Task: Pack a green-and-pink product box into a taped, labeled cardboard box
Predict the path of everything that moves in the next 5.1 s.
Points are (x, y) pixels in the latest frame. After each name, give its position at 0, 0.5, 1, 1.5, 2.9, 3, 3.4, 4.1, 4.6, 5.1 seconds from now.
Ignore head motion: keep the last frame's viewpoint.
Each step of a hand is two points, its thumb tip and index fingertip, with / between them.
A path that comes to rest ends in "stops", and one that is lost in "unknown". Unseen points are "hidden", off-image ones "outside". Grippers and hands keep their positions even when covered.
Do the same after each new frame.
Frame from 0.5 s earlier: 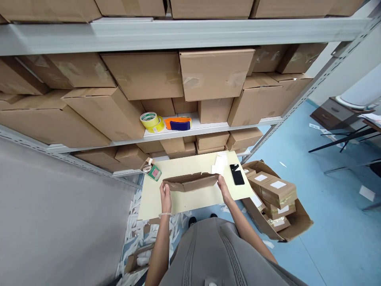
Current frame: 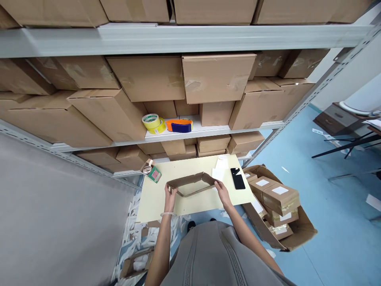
orange and blue tape dispenser: (180, 126) (180, 126) (180, 126) (180, 126) (180, 126) (180, 126) (180, 126) (180, 127) (181, 129) (205, 173)
left hand: (177, 187)/(169, 181) (184, 187)/(177, 175) (189, 191)/(184, 180) (187, 191)/(184, 183) (197, 184)/(193, 174) (196, 184)/(193, 174) (196, 186)/(195, 176) (198, 190)/(198, 179) stops
right hand: (216, 182)/(214, 179) (212, 186)/(215, 180) (211, 187)/(211, 178) (210, 185)/(206, 183) (198, 190)/(199, 178) stops

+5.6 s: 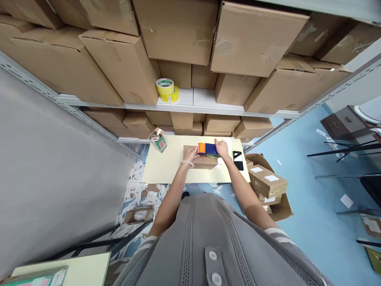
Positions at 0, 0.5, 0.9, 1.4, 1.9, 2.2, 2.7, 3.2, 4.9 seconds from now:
orange and blue tape dispenser: (207, 149) (204, 149) (197, 149) (195, 150) (194, 150) (195, 150) (196, 151) (237, 151) hidden
left hand: (198, 145)/(200, 147) (197, 148)/(195, 147) (181, 150)/(179, 150) (185, 153)/(184, 152) (188, 155)/(186, 147) (191, 169)/(191, 148) (192, 167)/(192, 147) (190, 165)/(192, 146) unknown
right hand: (215, 139)/(216, 149) (210, 140)/(212, 149) (201, 140)/(204, 147) (199, 140)/(203, 148) (198, 140)/(202, 148) (198, 140)/(201, 147) (199, 140)/(203, 147) (242, 143)/(244, 150) unknown

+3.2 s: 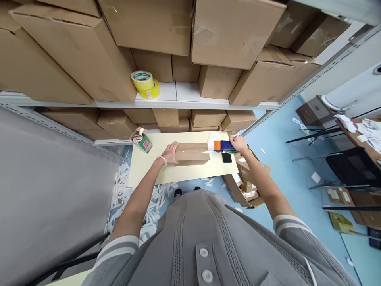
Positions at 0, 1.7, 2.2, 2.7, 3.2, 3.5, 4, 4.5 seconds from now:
orange and blue tape dispenser: (224, 145) hidden (186, 95) (181, 93) (185, 94) stops

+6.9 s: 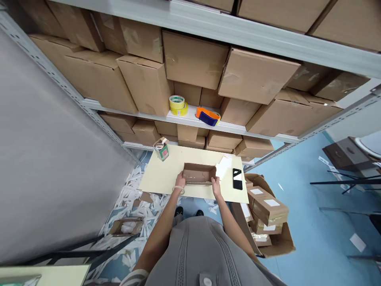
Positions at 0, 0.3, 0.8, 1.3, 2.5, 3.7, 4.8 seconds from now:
small brown cardboard box: (199, 174) (199, 180) (199, 173) (204, 172) (182, 174) outside outside

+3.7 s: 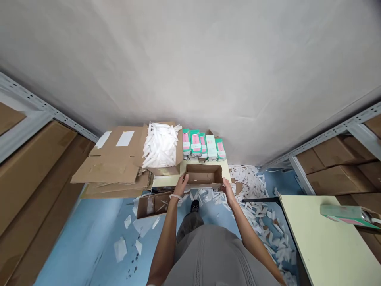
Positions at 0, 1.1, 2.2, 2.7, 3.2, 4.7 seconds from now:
small brown cardboard box: (204, 176) (198, 172) (196, 170) (197, 168) (200, 169) (197, 168)
bunch of white wrapped sticks: hidden hidden hidden hidden (189, 154) (201, 164)
left hand: (189, 173)/(189, 170) (168, 139)/(160, 124) unknown
right hand: (224, 179)/(220, 179) (209, 174)/(212, 174) (212, 174)/(212, 175) stops

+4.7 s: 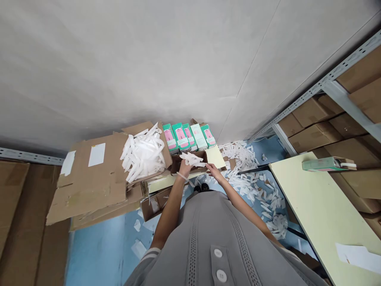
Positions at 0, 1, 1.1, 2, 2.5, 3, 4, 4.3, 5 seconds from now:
bunch of white wrapped sticks: (192, 160) (178, 158) (185, 163) (189, 157) (191, 159) (179, 154) (188, 154) (185, 154) (185, 153)
left hand: (197, 161)/(195, 158) (178, 161)/(178, 158) (180, 163)/(181, 158) (182, 164)/(182, 161) (189, 168)/(185, 159) (183, 157)/(177, 149) (191, 158)/(186, 154) (186, 156)/(186, 154) (186, 155)/(186, 151)

